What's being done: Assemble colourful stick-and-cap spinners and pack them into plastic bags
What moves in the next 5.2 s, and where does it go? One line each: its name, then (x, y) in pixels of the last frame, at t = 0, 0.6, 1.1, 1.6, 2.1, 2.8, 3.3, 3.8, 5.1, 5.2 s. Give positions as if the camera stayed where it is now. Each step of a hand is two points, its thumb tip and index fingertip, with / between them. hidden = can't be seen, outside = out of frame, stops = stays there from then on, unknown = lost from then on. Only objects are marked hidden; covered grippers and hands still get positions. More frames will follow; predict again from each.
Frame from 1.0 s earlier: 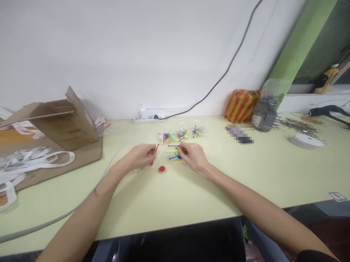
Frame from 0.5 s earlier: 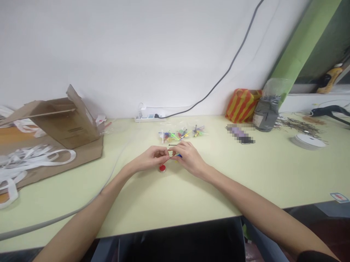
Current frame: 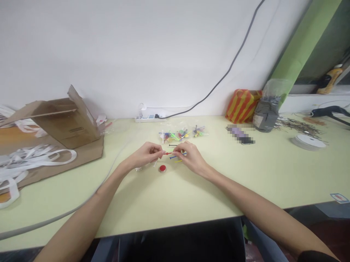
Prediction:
red stick: (167, 154) (162, 160) (163, 167) (163, 167) (163, 168) (164, 167) (164, 157) (164, 161) (164, 168) (164, 168)
left hand: (167, 153)/(159, 160) (159, 160)/(147, 165) (156, 168)/(146, 171) (156, 168)/(148, 171) (157, 169)/(147, 171) (154, 170)/(147, 171) (157, 155)/(146, 161) (158, 160)/(147, 165) (156, 171)/(149, 172) (157, 170)/(148, 171)
right hand: (173, 152)/(173, 155) (170, 161)/(175, 164) (171, 166)/(180, 172) (173, 166)/(180, 171) (174, 168)/(181, 173) (176, 169)/(180, 172) (172, 156)/(182, 160) (170, 160)/(176, 167) (176, 169)/(181, 173) (176, 169)/(182, 173)

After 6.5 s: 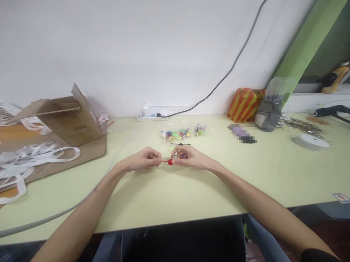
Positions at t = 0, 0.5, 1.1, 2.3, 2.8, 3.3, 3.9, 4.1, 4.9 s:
red stick: (170, 161) (179, 167) (188, 164) (184, 164) stops
red cap: (170, 162) (182, 168) (185, 164) (184, 167) (184, 167) (184, 167) hidden hidden hidden
white stick: (162, 154) (162, 154) (162, 154) (159, 152) (160, 151) (159, 159) (160, 162) (160, 164) (161, 168)
white cap: (137, 168) (137, 168) (134, 166) (162, 169) stops
left hand: (165, 161)/(155, 168) (147, 157)/(134, 160) (140, 166)/(133, 165) (158, 151)/(155, 156) (160, 151)/(158, 155) (168, 154)/(164, 163) (159, 156)/(147, 162) (158, 157)/(147, 162) (157, 164)/(152, 166)
right hand: (171, 163)/(174, 162) (184, 169)/(186, 169) (184, 167)/(181, 166) (181, 154)/(178, 157) (180, 153)/(175, 154) (173, 154)/(173, 157) (169, 167)/(171, 174) (169, 170)/(172, 175) (170, 175)/(173, 177)

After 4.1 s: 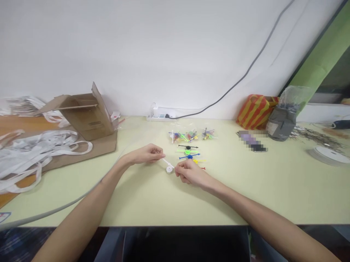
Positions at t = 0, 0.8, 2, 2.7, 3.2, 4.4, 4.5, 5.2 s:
left hand: (166, 158)/(155, 161) (164, 164)/(159, 165) (163, 151)/(154, 157) (165, 165)/(158, 166) (166, 162)/(159, 164) (153, 140)/(154, 139) (156, 139)/(158, 139) (167, 145)/(171, 144)
right hand: (176, 171)/(179, 176) (177, 176)/(180, 179) (174, 161)/(181, 171) (177, 174)/(180, 180) (177, 175)/(182, 182) (179, 158)/(181, 167) (180, 158)/(176, 162) (179, 154)/(175, 147)

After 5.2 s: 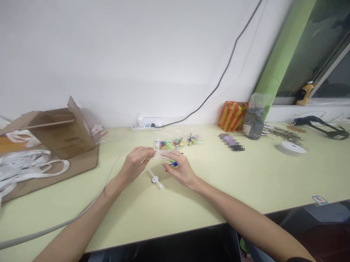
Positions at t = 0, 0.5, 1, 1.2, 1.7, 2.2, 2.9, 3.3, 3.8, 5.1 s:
white stick: (155, 178) (155, 178) (155, 178) (155, 178) (155, 178) (155, 178) (155, 178) (155, 178) (155, 178) (158, 158)
white cap: (155, 180) (155, 180) (155, 180) (155, 180) (155, 180) (155, 180) (155, 180) (155, 180) (155, 180) (158, 159)
clear plastic bag: (159, 154) (165, 153) (161, 151) (162, 151) (168, 143) (172, 140) (168, 161) (167, 166) (139, 152) (154, 155)
left hand: (153, 156)/(157, 154) (147, 156)/(163, 148) (140, 158)/(158, 146) (142, 154)/(153, 150) (142, 146)/(152, 150) (146, 148)/(147, 158) (160, 162)/(173, 154) (162, 168)/(173, 154) (144, 155)/(145, 136) (154, 161)/(156, 143)
right hand: (164, 163)/(159, 157) (168, 161)/(159, 159) (174, 158)/(162, 157) (177, 155)/(167, 155) (183, 142)/(180, 145) (184, 141)/(181, 143) (161, 170)/(154, 168) (162, 173)/(152, 174) (159, 173)/(161, 172) (173, 156)/(165, 160)

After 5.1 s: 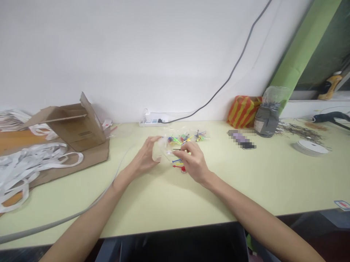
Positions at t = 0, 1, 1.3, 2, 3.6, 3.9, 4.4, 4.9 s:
red stick: (183, 168) (182, 166) (182, 167) (185, 142) (164, 158) hidden hidden hidden
red cap: (183, 170) hidden hidden (184, 143) (164, 158) hidden hidden hidden
yellow spinner: (182, 164) (182, 164) (182, 164) (182, 164) (170, 153) (161, 156) (151, 147) (159, 157)
blue spinner: (181, 160) (181, 160) (181, 160) (181, 160) (181, 160) (181, 160) (186, 150) (176, 148)
left hand: (161, 156)/(163, 138) (155, 155)/(157, 136) (156, 155)/(157, 136) (158, 157)/(161, 137) (170, 161)/(169, 141) (169, 158)/(167, 140) (165, 152)/(159, 136) (167, 160)/(167, 140)
right hand: (181, 151)/(172, 155) (176, 168)/(176, 167) (175, 168)/(176, 168) (189, 138)/(188, 140) (177, 149)/(175, 145) (182, 149)/(179, 148) (184, 146)/(184, 149) (184, 144)/(183, 146)

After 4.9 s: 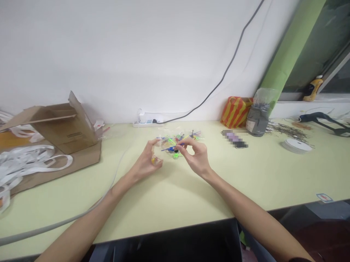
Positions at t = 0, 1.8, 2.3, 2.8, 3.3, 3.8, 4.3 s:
blue spinner: (171, 149) hidden (157, 154) (162, 159) (166, 159) (161, 156) (162, 156)
green spinner: (176, 155) (175, 152) (172, 146) (169, 152) (162, 155) (156, 150) (156, 152)
clear plastic bag: (159, 151) hidden (158, 150) (161, 153) (163, 153) (157, 158) (158, 159)
right hand: (178, 145)/(177, 147) (182, 152)/(181, 153) (183, 144)/(178, 148) (177, 149)/(172, 151) (185, 142)/(177, 137) (184, 151)/(182, 152) (185, 145)/(183, 147)

